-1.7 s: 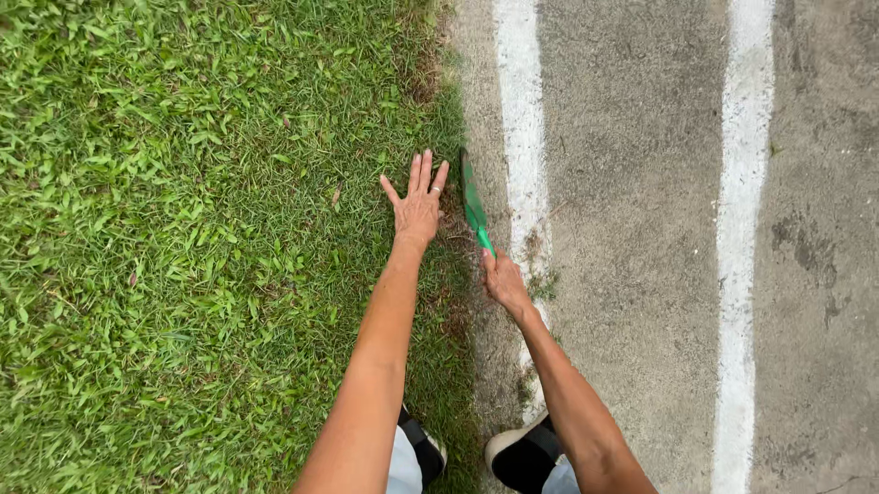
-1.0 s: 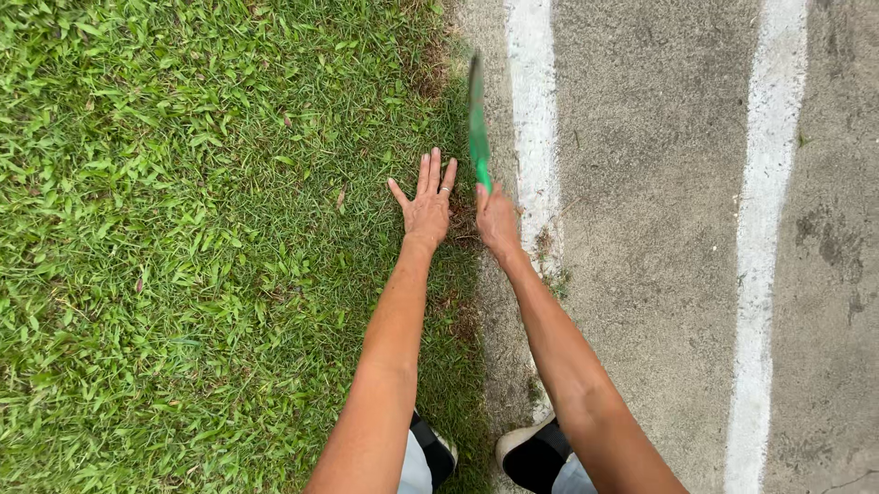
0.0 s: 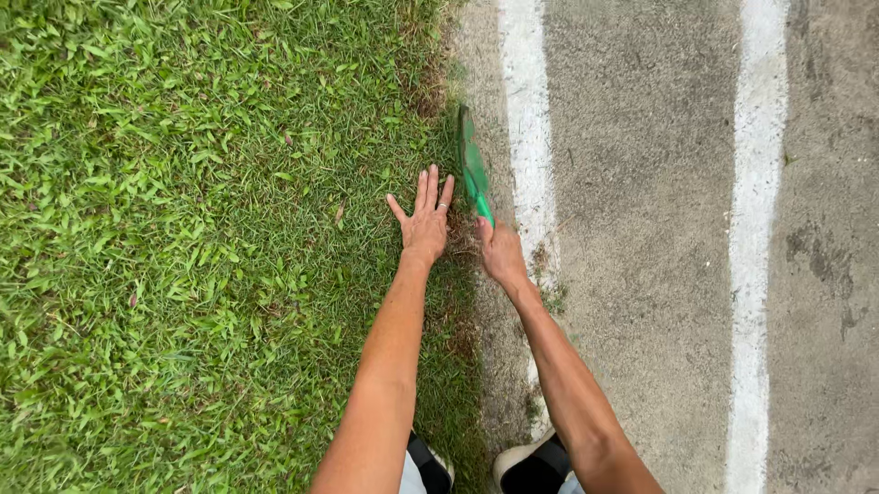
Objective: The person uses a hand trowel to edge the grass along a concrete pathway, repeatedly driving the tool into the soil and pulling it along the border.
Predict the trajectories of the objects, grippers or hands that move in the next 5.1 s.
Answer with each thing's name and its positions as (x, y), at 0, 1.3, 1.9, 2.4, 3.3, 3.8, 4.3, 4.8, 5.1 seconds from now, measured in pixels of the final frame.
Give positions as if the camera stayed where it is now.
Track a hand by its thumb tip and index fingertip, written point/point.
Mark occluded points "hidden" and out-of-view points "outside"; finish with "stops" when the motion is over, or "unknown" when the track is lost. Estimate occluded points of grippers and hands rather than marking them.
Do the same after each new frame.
green hand trowel: (475, 176) (474, 239) (509, 161) (473, 173) (498, 116) (473, 183) (490, 163) (473, 202) (476, 219)
right hand: (482, 214)/(485, 222) (486, 269)/(488, 275) (499, 225)/(498, 224) (484, 204)/(489, 209) (483, 174)/(484, 182) (483, 221)/(486, 230) (485, 219)/(488, 217) (480, 240)/(482, 250) (480, 251)/(493, 246)

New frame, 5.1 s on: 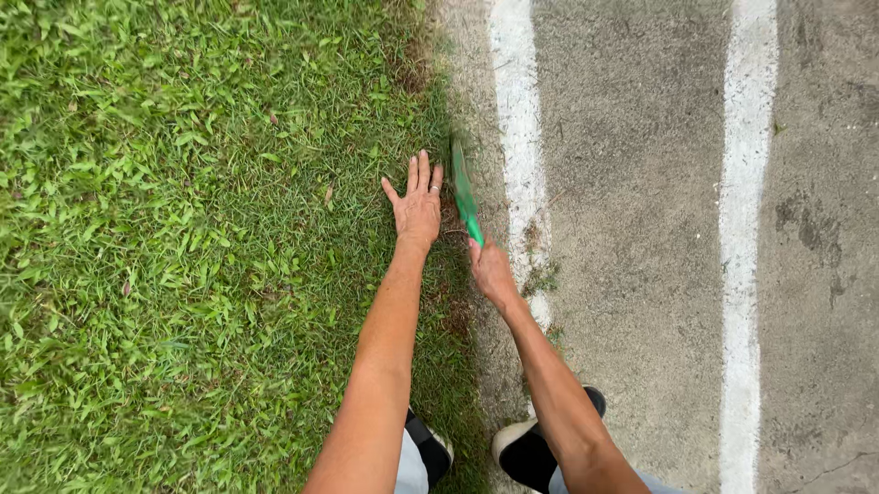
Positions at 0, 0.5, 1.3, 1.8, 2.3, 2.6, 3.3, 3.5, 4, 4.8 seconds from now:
green hand trowel: (466, 202) (479, 237) (506, 175) (473, 162) (479, 222) (468, 207) (489, 175) (474, 195) (477, 186) (501, 159)
left hand: (422, 197)/(438, 164) (423, 191)/(437, 160) (417, 206)/(439, 167) (425, 206)/(442, 172) (424, 205)/(450, 171) (425, 213)/(444, 176) (426, 211)/(444, 171) (424, 203)/(445, 165) (422, 217)/(444, 172) (424, 219)/(444, 172)
right hand: (470, 234)/(483, 229) (492, 278)/(500, 258) (504, 224)/(511, 200) (470, 208)/(469, 219) (486, 264)/(489, 251) (493, 246)/(501, 227) (495, 242)/(506, 216) (486, 255)/(491, 235) (479, 242)/(484, 216) (500, 215)/(508, 189)

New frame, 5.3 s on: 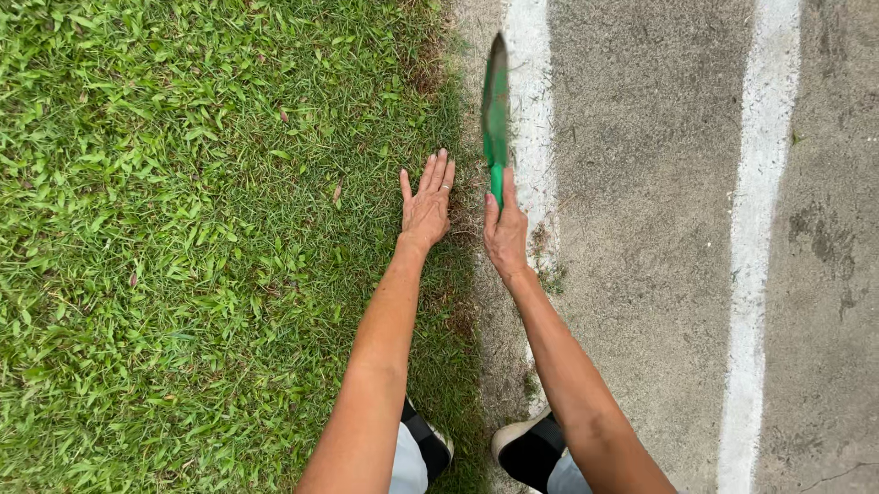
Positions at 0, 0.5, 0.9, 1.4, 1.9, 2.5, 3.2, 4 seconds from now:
green hand trowel: (494, 134) (471, 162) (476, 150) (545, 166) (514, 182) (473, 233) (485, 226) (487, 216)
left hand: (432, 213)/(451, 162) (431, 214)/(453, 167) (430, 216)/(451, 167) (424, 203)/(452, 156) (428, 199)/(445, 156) (412, 205)/(438, 156) (420, 189)/(452, 154) (420, 214)/(448, 167)
right hand: (498, 199)/(516, 171) (475, 203)/(486, 174) (476, 194)/(487, 162) (521, 208)/(538, 186) (504, 242)/(519, 212) (491, 268)/(500, 238) (489, 271)/(498, 263) (495, 264)/(502, 261)

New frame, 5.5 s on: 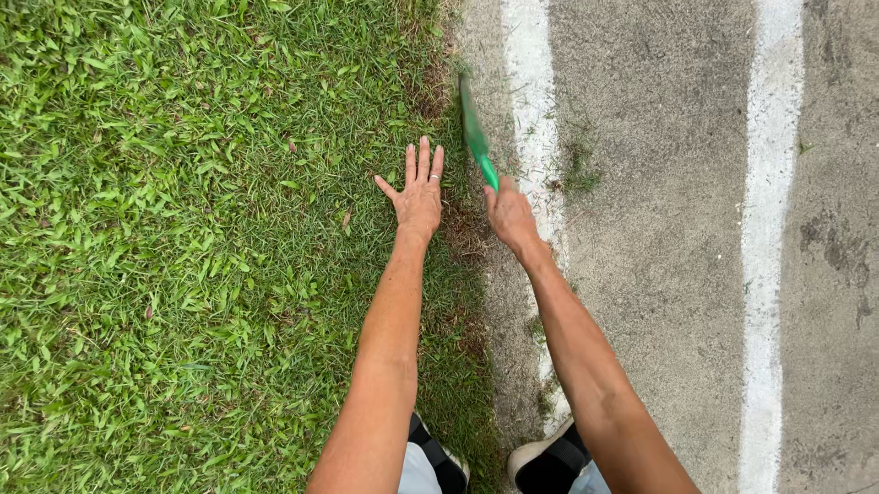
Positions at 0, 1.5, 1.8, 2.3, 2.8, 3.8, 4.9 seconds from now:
green hand trowel: (477, 141) (503, 137) (480, 159) (480, 134) (469, 200) (474, 185) (473, 183)
left hand: (419, 191)/(442, 144) (416, 185)/(441, 133) (415, 185)/(441, 136) (415, 189)/(438, 142) (405, 229)/(426, 180) (432, 215)/(440, 171) (439, 183)/(445, 145)
right hand: (491, 180)/(498, 183) (507, 210)/(518, 180) (497, 217)/(500, 193) (489, 198)/(499, 168) (487, 253)/(487, 249) (480, 232)/(485, 240) (490, 205)/(493, 220)

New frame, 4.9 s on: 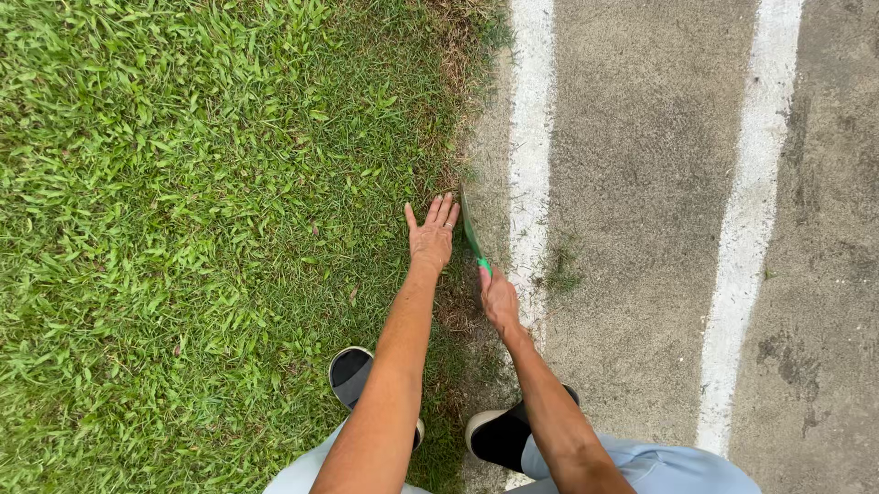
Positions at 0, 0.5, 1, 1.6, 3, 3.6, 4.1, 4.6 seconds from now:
green hand trowel: (472, 240) (474, 240) (482, 198) (466, 219) (488, 222) (484, 242) (487, 226) (481, 215)
left hand: (443, 233)/(456, 202) (435, 235)/(456, 199) (445, 250)/(456, 194) (445, 257)/(454, 200) (442, 250)/(454, 194) (443, 235)/(459, 187) (445, 253)/(458, 200) (444, 257)/(456, 204)
right hand: (483, 262)/(482, 277) (483, 266)/(487, 273) (490, 241)/(483, 259) (474, 239)/(477, 260) (492, 266)/(482, 276) (496, 287)/(493, 295) (494, 267)/(490, 275) (490, 259)/(485, 276)

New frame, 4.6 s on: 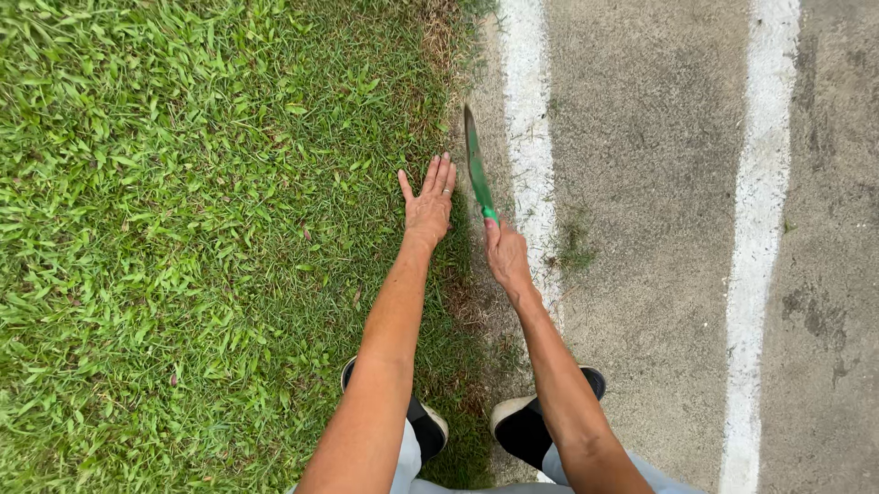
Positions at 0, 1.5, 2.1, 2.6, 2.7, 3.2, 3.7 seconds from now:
green hand trowel: (478, 177) (469, 179) (483, 171) (469, 186) (472, 183) (468, 193) (471, 180)
left hand: (444, 226)/(450, 168) (444, 213)/(454, 158) (433, 179)/(446, 129) (422, 174)/(444, 133) stops
right hand: (493, 223)/(488, 240) (479, 209)/(485, 231) (488, 220)/(481, 236) (484, 215)/(488, 223) (486, 217)/(488, 219) (476, 226)/(479, 238) (484, 207)/(489, 222)

